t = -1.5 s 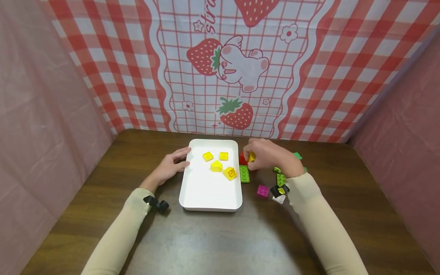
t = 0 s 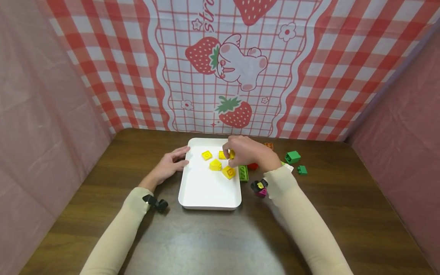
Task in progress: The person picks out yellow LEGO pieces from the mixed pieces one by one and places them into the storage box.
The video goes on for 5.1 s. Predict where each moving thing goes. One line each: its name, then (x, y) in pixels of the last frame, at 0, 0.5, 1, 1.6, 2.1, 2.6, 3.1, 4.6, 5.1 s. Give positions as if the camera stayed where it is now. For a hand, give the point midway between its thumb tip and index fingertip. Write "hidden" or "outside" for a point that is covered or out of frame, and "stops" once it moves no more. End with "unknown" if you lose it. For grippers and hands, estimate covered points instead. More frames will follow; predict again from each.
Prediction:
small yellow LEGO brick: (232, 154) (224, 155) (218, 156) (216, 166) (214, 170) (213, 174) (213, 177) stops
right hand: (233, 163) (226, 164) (219, 164) (219, 172) (218, 176) (216, 181) (216, 184) (217, 188) (214, 188)

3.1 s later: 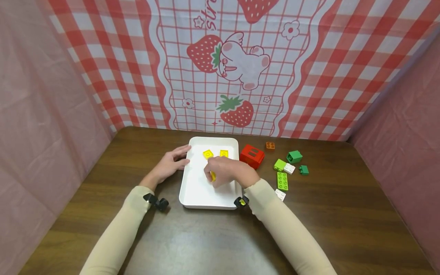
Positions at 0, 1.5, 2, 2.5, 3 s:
right hand: (217, 183) (218, 187) (215, 187) (212, 176) (219, 168)

